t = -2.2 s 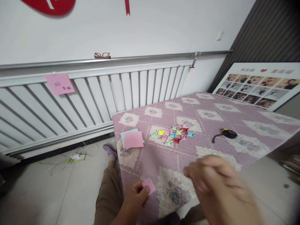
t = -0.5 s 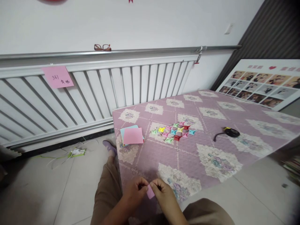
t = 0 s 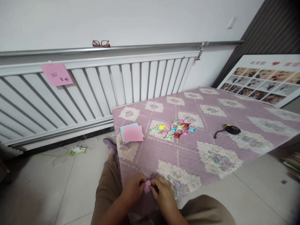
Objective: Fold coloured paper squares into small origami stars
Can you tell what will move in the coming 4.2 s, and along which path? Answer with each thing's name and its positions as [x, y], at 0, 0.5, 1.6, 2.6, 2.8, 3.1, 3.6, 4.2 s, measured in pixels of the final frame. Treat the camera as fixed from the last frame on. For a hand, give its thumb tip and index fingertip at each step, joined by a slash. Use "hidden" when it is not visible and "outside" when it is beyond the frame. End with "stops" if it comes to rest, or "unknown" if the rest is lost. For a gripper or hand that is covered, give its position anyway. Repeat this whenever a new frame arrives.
left hand: [144, 184]/[146, 185] [141, 184]/[144, 183] [142, 182]/[144, 182] [143, 186]/[143, 188] stops

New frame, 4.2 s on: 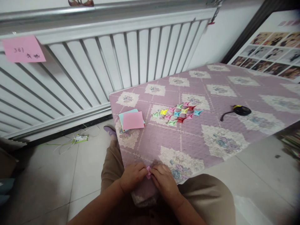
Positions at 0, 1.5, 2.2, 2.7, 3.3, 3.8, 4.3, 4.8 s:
left hand: [146, 173]/[146, 174] [145, 175]/[146, 175] [144, 183]/[148, 174] [145, 184]/[149, 174] [145, 185]/[149, 175] [145, 186]/[149, 175] [146, 172]/[145, 171] [147, 170]/[147, 172]
right hand: [151, 173]/[148, 170] [151, 176]/[150, 174] [153, 180]/[149, 173] [155, 183]/[148, 174] [154, 185]/[149, 176] [153, 169]/[152, 168] stops

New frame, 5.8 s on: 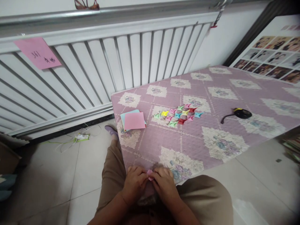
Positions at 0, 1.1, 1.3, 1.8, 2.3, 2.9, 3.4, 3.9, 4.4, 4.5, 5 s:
left hand: [149, 176]/[150, 177] [148, 171]/[145, 175] [148, 170]/[145, 175] [147, 170]/[144, 174] [149, 173]/[148, 174] [148, 183]/[153, 175] [147, 184]/[153, 175] [144, 189]/[148, 175] [143, 180]/[150, 173] [145, 183]/[150, 173] [145, 184]/[150, 174]
right hand: [152, 177]/[149, 175] [153, 171]/[156, 177] [153, 170]/[156, 177] [153, 170]/[156, 176] [154, 170]/[155, 175] [157, 186]/[151, 176] [152, 187]/[150, 175] [150, 191]/[147, 176] [151, 192]/[148, 175] [152, 192]/[149, 176] [156, 181]/[153, 173]

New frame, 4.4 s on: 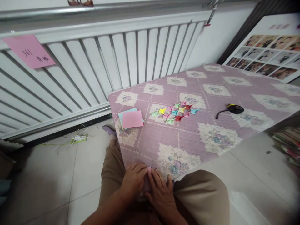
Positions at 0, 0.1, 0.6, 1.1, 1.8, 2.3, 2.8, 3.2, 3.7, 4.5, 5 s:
small folded pink origami paper: [150, 169] [149, 170] [150, 171] [147, 173] [150, 172] [153, 168] [153, 165] [152, 169] [149, 168] [153, 159] [160, 124]
left hand: [143, 177]/[149, 170] [145, 179]/[150, 170] [145, 181]/[149, 171] [143, 173]/[146, 172] [147, 169]/[147, 174] [146, 166]/[146, 169] [143, 166]/[145, 167] [143, 170]/[147, 171] [144, 169]/[148, 169] [144, 160]/[147, 162] [154, 126]/[155, 127]
right hand: [151, 188]/[147, 172] [151, 188]/[148, 173] [155, 177]/[152, 170] [152, 174]/[150, 174] [152, 170]/[152, 175] [159, 166]/[158, 170] [160, 166]/[160, 170] [159, 171]/[156, 166] [154, 168]/[152, 169] [172, 153]/[169, 147] [178, 148]/[176, 144]

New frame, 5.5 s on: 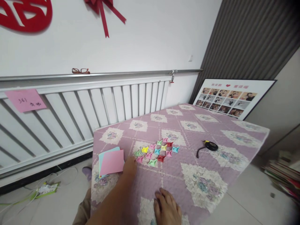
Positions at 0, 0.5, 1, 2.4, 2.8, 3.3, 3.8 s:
pink paper sheet: [112, 162] [112, 162] [113, 159] [110, 156] [113, 157] [111, 157] [110, 156]

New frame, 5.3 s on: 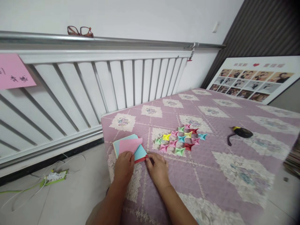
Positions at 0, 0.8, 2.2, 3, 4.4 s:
red paper square: [141, 159] [140, 159] [167, 194] outside outside
left hand: [132, 156]/[133, 156] [131, 155]/[132, 154] [135, 172]/[138, 160] outside outside
right hand: [148, 158]/[146, 157] [147, 157]/[147, 161] [192, 203]/[196, 214] outside outside

